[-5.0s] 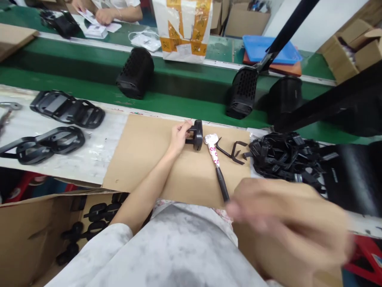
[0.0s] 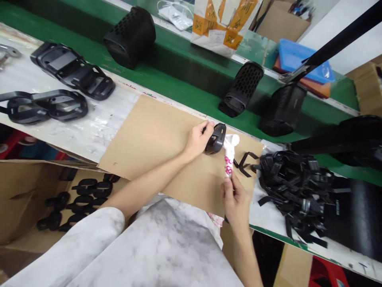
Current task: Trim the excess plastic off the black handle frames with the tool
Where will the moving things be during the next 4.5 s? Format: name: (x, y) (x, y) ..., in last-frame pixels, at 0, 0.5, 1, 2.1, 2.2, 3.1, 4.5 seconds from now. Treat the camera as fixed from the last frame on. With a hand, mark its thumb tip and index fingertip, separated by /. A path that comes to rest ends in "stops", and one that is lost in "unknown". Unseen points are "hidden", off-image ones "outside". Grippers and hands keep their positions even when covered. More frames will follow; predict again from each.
hammer with white-wrapped head: (229, 175) (247, 170) (233, 157) (235, 173) (222, 176) (233, 174) (229, 174)
black plastic handle frame: (215, 139) (208, 141) (210, 144) (217, 140) (216, 141) (206, 131) (235, 166)
left hand: (214, 121)/(205, 135) (206, 110)/(198, 131) (213, 114)/(211, 137) (223, 130)/(203, 139) (223, 129)/(204, 139) (201, 101)/(192, 124) (230, 141)/(215, 158)
right hand: (223, 178)/(221, 169) (227, 179)/(233, 173) (219, 165)/(220, 168) (233, 174)/(221, 176) (223, 174)/(216, 183) (230, 177)/(229, 169) (245, 153)/(241, 146)

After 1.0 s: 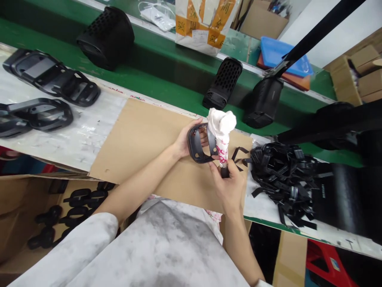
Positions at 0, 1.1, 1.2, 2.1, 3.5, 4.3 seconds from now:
hammer with white-wrapped head: (223, 153) (227, 169) (214, 173) (225, 170) (220, 170) hidden
black plastic handle frame: (201, 143) (207, 138) (206, 139) (195, 129) (226, 162) (230, 156)
left hand: (200, 113)/(201, 135) (212, 127)/(194, 138) (211, 127)/(195, 138) (187, 101)/(181, 124) (218, 138)/(207, 156) (225, 146)/(227, 142)
right hand: (211, 162)/(213, 165) (225, 169)/(214, 173) (216, 170)/(210, 180) (223, 172)/(222, 165) (234, 148)/(230, 142) (221, 151)/(214, 148)

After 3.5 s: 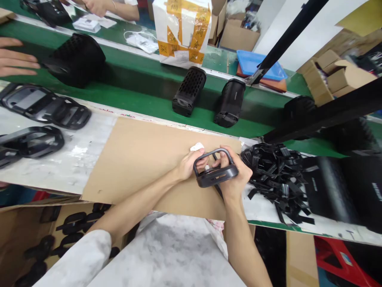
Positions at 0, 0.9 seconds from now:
left hand: (206, 147)/(198, 164) (212, 153)/(215, 148)
right hand: (222, 154)/(218, 148) (210, 158)/(204, 156)

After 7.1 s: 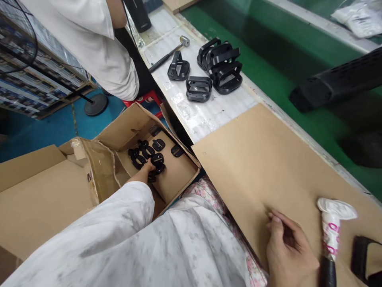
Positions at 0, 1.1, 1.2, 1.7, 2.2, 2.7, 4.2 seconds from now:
bunch of black handle frames: hidden (208, 146) (241, 151) outside stops
black plastic handle frame: hidden hidden hidden (266, 118) (309, 229) outside outside
right hand: (276, 215)/(273, 212) (307, 240)/(289, 228) (372, 275)/(350, 256) outside outside outside unknown

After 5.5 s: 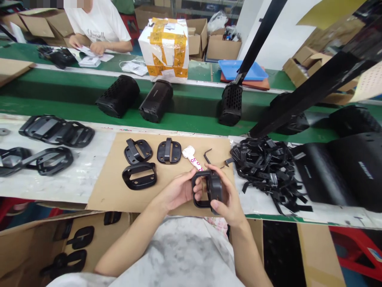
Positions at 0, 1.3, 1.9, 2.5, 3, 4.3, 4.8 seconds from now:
black plastic handle frame: (208, 189) hidden (192, 173) (171, 141) (175, 149) (189, 154) (187, 156)
black U-shaped plastic strip: (208, 157) (208, 157) (208, 157) (220, 152) (224, 152) stops
left hand: (197, 168)/(196, 184) (190, 161)/(191, 152) (185, 152)/(186, 163) (169, 129)/(162, 140) (169, 132)/(165, 145) (187, 142)/(183, 153) (181, 137)/(175, 151)

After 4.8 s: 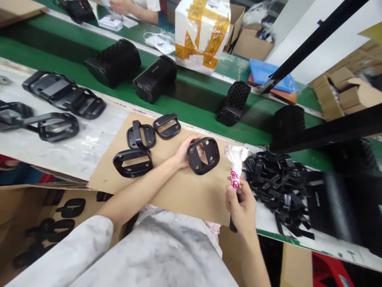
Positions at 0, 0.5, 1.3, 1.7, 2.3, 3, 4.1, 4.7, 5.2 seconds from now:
hammer with white-wrapped head: hidden (219, 173) (233, 178) (223, 179) (222, 175) (220, 171) stops
black plastic handle frame: (204, 155) (201, 159) (212, 151) (212, 149) (204, 149) (199, 157) (220, 175) (230, 175) (175, 136)
left hand: (202, 134)/(191, 147) (201, 132)/(205, 146) (211, 143)/(202, 153) (210, 142)/(202, 152) (198, 131)/(189, 145) (193, 135)/(189, 145) (210, 157)/(207, 171) (218, 155)/(211, 167) (144, 142)/(146, 140)

